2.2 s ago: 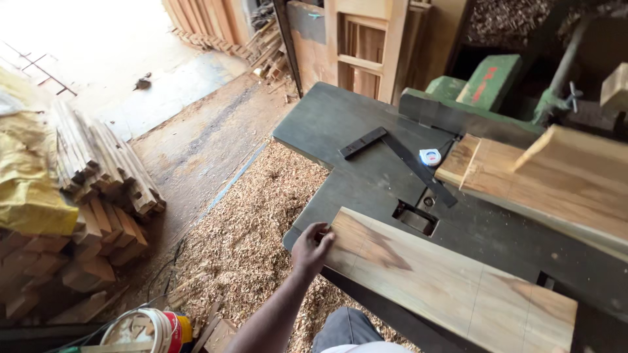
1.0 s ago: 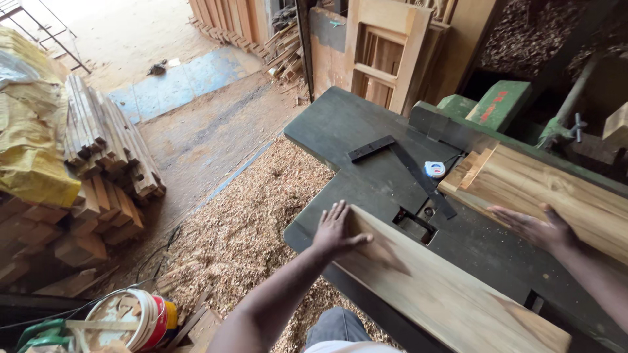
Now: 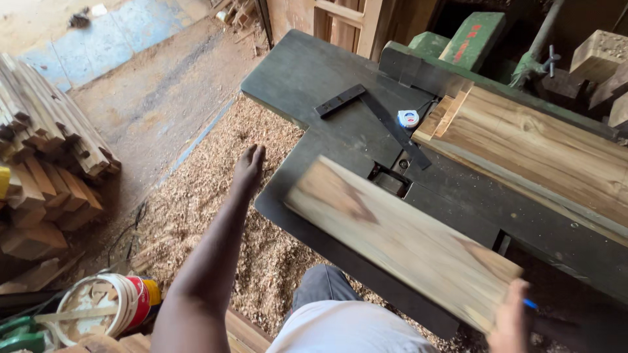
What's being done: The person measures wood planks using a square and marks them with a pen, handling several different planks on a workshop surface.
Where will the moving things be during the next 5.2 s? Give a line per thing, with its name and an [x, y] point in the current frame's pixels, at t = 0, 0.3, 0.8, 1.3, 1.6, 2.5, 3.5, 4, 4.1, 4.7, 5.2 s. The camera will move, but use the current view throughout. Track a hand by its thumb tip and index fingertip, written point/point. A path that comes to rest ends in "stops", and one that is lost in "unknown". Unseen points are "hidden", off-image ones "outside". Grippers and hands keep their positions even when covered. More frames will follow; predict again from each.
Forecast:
long pale plank with dark brown patches: [400, 243] [374, 222] [378, 217] [389, 225] [412, 207] [412, 186] stops
blue pen: [530, 304] [555, 335] [478, 304] [483, 341] [545, 305] [471, 300] [496, 317] [479, 317] [491, 323] [451, 326] outside
left hand: [265, 146]/[259, 143] [293, 163]/[278, 158] [314, 170]/[302, 160] [294, 162]/[284, 163] [305, 138]/[290, 130] [344, 193]/[324, 160] unknown
right hand: [533, 284]/[521, 282] [553, 304]/[535, 304] [473, 288]/[506, 286] [473, 318]/[496, 306] [536, 279]/[555, 267] [455, 282]/[491, 271] [485, 303]/[515, 295] [459, 301]/[495, 297] [468, 301]/[508, 302] [456, 320]/[481, 330] outside

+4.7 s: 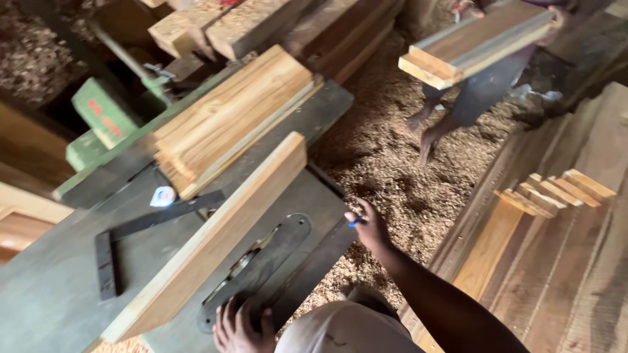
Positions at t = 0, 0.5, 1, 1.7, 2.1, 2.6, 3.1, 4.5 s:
plank with pale edges and a corner knot: [491, 53] [491, 53] [491, 53] [309, 268] [323, 312] [331, 322] [312, 340] outside
blue pen: [355, 222] [443, 234] [432, 182] [413, 216] [431, 249] [434, 267] [416, 279] [333, 310]
left hand: [266, 309]/[247, 302] [272, 310]/[253, 295] [254, 297]/[218, 281] [202, 341]/[180, 332] outside outside outside outside
right hand: [350, 217]/[358, 200] [434, 223]/[425, 225] [423, 173]/[427, 164] [391, 206]/[389, 189] [408, 247]/[400, 239] [416, 270]/[413, 258] [399, 281]/[393, 274] [294, 307]/[293, 293]

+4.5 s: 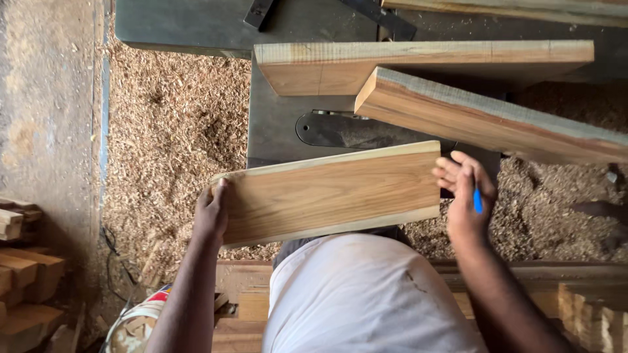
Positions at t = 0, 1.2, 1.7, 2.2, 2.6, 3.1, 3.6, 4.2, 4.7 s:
plank with pale edges and a corner knot: [332, 193] [350, 190] [342, 190] [349, 177] [351, 174] [347, 177] [343, 177] [361, 112] [368, 79]
reddish-brown plank with grey edges: [496, 120] [496, 120] [496, 120] [496, 120] [496, 120] [496, 120] [485, 108] [626, 155] outside
blue pen: [477, 200] [386, 253] [472, 241] [496, 191] [537, 188] [400, 172] [543, 119] outside outside
left hand: [221, 181]/[222, 183] [230, 183]/[245, 200] [224, 185]/[238, 202] [237, 200]/[229, 186] [239, 199]/[231, 171] [239, 202]/[232, 171] [233, 196]/[220, 173] [251, 113]/[237, 110] [262, 67]/[225, 69]
right hand: [450, 166]/[447, 157] [361, 245]/[352, 238] [433, 206]/[432, 206] [462, 175]/[475, 160] [517, 154]/[534, 133] [364, 176]/[363, 173] [497, 130]/[529, 83] outside outside

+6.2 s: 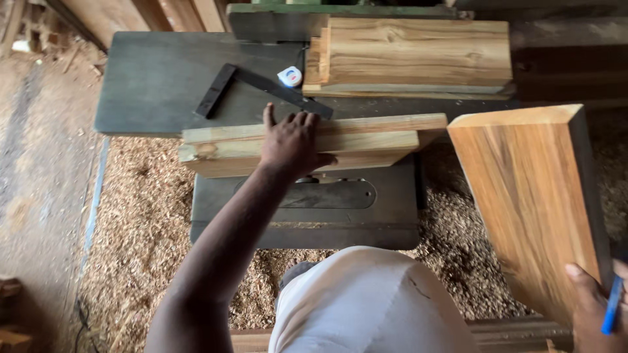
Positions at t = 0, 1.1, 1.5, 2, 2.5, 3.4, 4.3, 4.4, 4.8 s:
reddish-brown plank with grey edges: [535, 216] [335, 254] [296, 255] [298, 251] [310, 256] [300, 242] [295, 239] [299, 239] [301, 238]
blue pen: [612, 304] [386, 239] [443, 246] [418, 277] [468, 278] [419, 223] [410, 239] [406, 232] [404, 184]
left hand: [337, 163]/[316, 108] [242, 254]/[247, 246] [190, 259]/[208, 266] [197, 256]/[214, 257] [191, 288]/[193, 255] [208, 265]/[216, 262] [201, 256]/[215, 250] stops
right hand: [570, 270]/[593, 270] [366, 256]/[370, 227] [419, 227]/[424, 212] [396, 263]/[402, 250] [432, 248]/[434, 239] [396, 214]/[399, 199] [389, 228]/[398, 215] [389, 217]/[399, 204] [387, 175]/[389, 171]

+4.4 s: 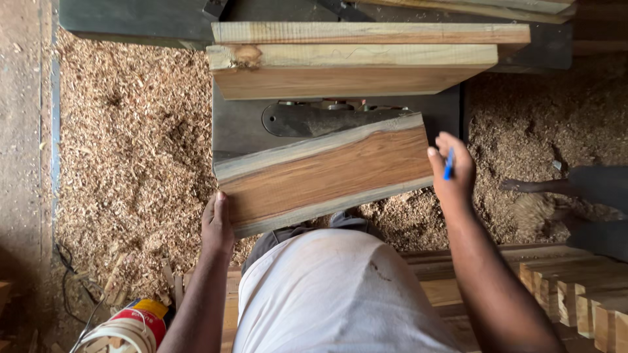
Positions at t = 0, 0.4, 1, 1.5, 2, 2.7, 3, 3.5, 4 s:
reddish-brown plank with grey edges: [324, 175] [324, 174] [347, 166] [339, 174] [336, 176] [334, 178] [335, 180] [351, 166] [338, 176]
blue pen: [448, 164] [444, 113] [490, 176] [470, 191] [372, 188] [447, 177] [439, 191] [379, 235] [482, 193]
left hand: [219, 195]/[226, 189] [219, 194]/[229, 191] [237, 215]/[224, 197] [233, 220]/[246, 193] [239, 229]/[247, 198] [271, 238]/[248, 192] [241, 204]/[201, 192] [238, 194]/[245, 187] [252, 208]/[256, 203]
right hand: [432, 148]/[441, 134] [426, 103]/[427, 98] [462, 140]/[461, 133] [451, 173]/[457, 160] [352, 178]/[341, 182] [420, 167]/[418, 160] [418, 174]/[411, 175] [351, 222]/[349, 212] [455, 172]/[452, 162]

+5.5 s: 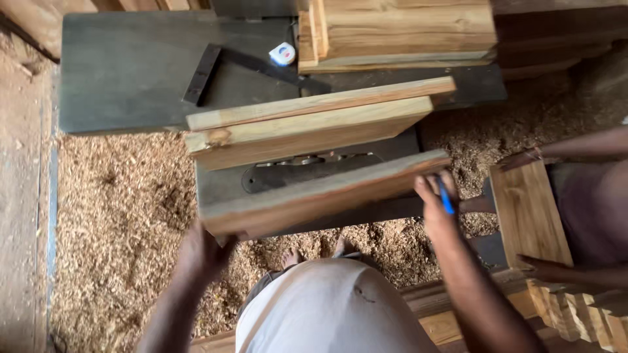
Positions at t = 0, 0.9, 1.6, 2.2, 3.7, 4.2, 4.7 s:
reddish-brown plank with grey edges: [329, 194] [316, 145] [319, 147] [295, 134] stops
blue pen: [444, 196] [408, 160] [403, 164] [500, 231] hidden hidden hidden
pair of short golden planks: [530, 216] [530, 216] [530, 216] [530, 216] [501, 203] [488, 206] [484, 201]
left hand: [239, 238]/[219, 219] [237, 177]/[208, 167] [237, 179]/[209, 172] [232, 191]/[213, 182] [522, 213]/[492, 173] [542, 172]/[483, 144] [512, 160]/[469, 157]
right hand: [417, 179]/[426, 169] [388, 150]/[401, 135] [384, 157]/[401, 143] [495, 210]/[490, 201] [513, 184]/[486, 175] [501, 175]/[476, 165] [506, 167]/[484, 157]

